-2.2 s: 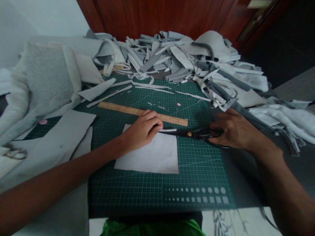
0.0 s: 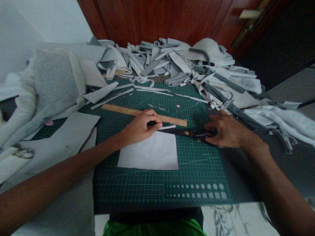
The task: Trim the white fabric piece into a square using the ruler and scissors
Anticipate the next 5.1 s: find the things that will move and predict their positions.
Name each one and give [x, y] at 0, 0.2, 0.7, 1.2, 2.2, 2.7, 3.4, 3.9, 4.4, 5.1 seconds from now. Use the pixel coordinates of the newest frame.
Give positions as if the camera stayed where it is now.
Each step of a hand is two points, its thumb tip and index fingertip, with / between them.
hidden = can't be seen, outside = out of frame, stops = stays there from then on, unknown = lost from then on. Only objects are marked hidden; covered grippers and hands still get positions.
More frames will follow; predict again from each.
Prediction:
black tailor scissors: [188, 134] [187, 134] [183, 134] [183, 135] [183, 135] [184, 137] [184, 138] [184, 139] [181, 139] [179, 141]
white fabric square: [150, 148] [149, 149] [148, 149] [147, 151] [148, 151] [149, 155] [148, 157] [148, 158] [149, 159] [148, 161]
thin white fabric strip: [166, 127] [166, 128] [166, 130] [163, 131] [162, 130] [162, 133] [163, 134] [163, 134] [163, 134] [162, 137]
left hand: [162, 125]/[161, 128] [162, 125]/[162, 128] [163, 126]/[162, 129] [161, 123]/[159, 127] [151, 127]/[151, 131] [144, 133]/[140, 134] [152, 134]/[151, 137] [154, 135]/[151, 139] [156, 135]/[152, 139] [156, 137]/[154, 140]
right hand: [202, 138]/[212, 138] [201, 138]/[212, 138] [195, 139]/[207, 137] [195, 139]/[206, 137] [196, 140]/[208, 139] [196, 140]/[208, 139] [198, 140]/[210, 139] [198, 142]/[210, 141] [193, 144]/[206, 142] [193, 144]/[205, 142]

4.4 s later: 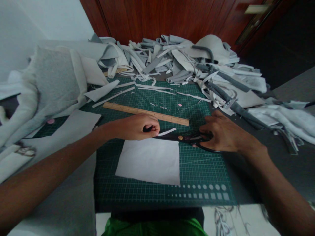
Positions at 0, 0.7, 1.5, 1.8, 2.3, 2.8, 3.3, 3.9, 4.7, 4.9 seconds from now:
black tailor scissors: [183, 138] [181, 140] [181, 141] [181, 141] [182, 141] [180, 140] [176, 140] [174, 141] [174, 144] [174, 144]
white fabric square: [150, 158] [150, 160] [150, 162] [149, 162] [149, 162] [150, 162] [150, 164] [149, 165] stops
thin white fabric strip: [164, 133] [164, 136] [163, 136] [163, 136] [163, 135] [164, 135] [164, 135] [163, 136] [159, 136] [159, 136]
right hand: [196, 144]/[208, 142] [195, 144]/[207, 142] [196, 144]/[207, 144] [195, 144]/[208, 144] [196, 145]/[209, 145] [192, 149]/[207, 145] [188, 148]/[203, 145] [187, 147]/[200, 146] stops

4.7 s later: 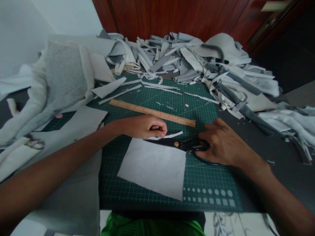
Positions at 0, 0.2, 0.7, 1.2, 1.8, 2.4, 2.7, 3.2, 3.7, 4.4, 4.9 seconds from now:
black tailor scissors: [179, 145] [178, 145] [178, 146] [178, 147] [178, 146] [178, 146] [178, 146] [178, 145] [170, 143] [167, 140] [167, 140]
thin white fabric strip: [165, 136] [164, 136] [163, 135] [162, 134] [162, 133] [162, 131] [162, 131] [162, 132] [157, 133] stops
left hand: [163, 136]/[161, 139] [164, 136]/[161, 138] [164, 135]/[161, 137] [164, 134]/[161, 135] [164, 133]/[161, 135] [165, 132]/[161, 134] [164, 131]/[161, 133] [164, 131]/[161, 134] [164, 132]/[162, 134] [162, 132]/[159, 134] [140, 125]/[142, 124]
right hand: [193, 149]/[207, 150] [193, 150]/[206, 150] [192, 151]/[208, 151] [192, 151]/[208, 151] [191, 151]/[208, 151] [191, 151]/[208, 151] [192, 150]/[207, 150] [192, 152]/[207, 151] [184, 152]/[199, 152] [179, 151]/[197, 152] [180, 150]/[197, 153]

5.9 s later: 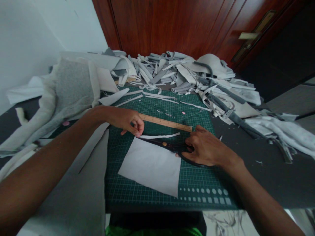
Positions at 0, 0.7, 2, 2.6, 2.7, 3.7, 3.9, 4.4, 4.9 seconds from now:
black tailor scissors: [167, 145] [166, 146] [164, 145] [163, 145] [163, 145] [176, 142] [190, 120] [195, 115] [204, 105]
thin white fabric strip: [158, 137] [158, 138] [158, 138] [158, 137] [158, 137] [155, 112] [151, 97] [147, 96] [147, 96]
left hand: [141, 137]/[138, 138] [140, 137]/[139, 139] [146, 138]/[141, 140] [145, 137]/[141, 140] [145, 137]/[141, 139] [147, 118]/[141, 121] [143, 102]/[140, 103] [155, 121]/[159, 122] [147, 156]/[149, 141]
right hand: [180, 153]/[193, 155] [180, 153]/[194, 155] [175, 153]/[191, 154] [176, 153]/[190, 155] [176, 153]/[190, 155] [190, 145]/[202, 147] [201, 128]/[213, 134] [207, 121]/[212, 121] [205, 117]/[212, 115]

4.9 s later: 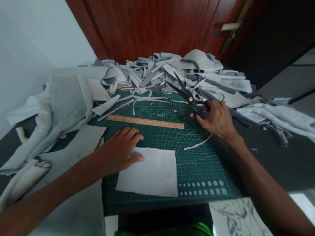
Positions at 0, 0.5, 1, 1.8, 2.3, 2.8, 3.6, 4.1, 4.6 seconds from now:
black tailor scissors: [192, 101] [176, 124] [175, 132] [177, 136] [177, 131] [174, 134] [170, 138] stops
white fabric square: [148, 170] [145, 152] [145, 143] [144, 148] [144, 150] [147, 153] [150, 154] [151, 156] [150, 158]
left hand: [142, 158]/[143, 144] [137, 136]/[128, 139] [133, 132]/[124, 137] [136, 139]/[124, 146] [137, 133]/[135, 128] [142, 141]/[141, 139] [144, 146]/[147, 142] [147, 148]/[151, 144] [144, 146]/[149, 145]
right hand: [194, 113]/[202, 110] [186, 129]/[190, 123] [186, 135]/[187, 128] [188, 134]/[188, 126] [184, 135]/[188, 125] [181, 138]/[185, 128] [181, 140]/[182, 131] [179, 141]/[181, 132] [179, 141]/[183, 134]

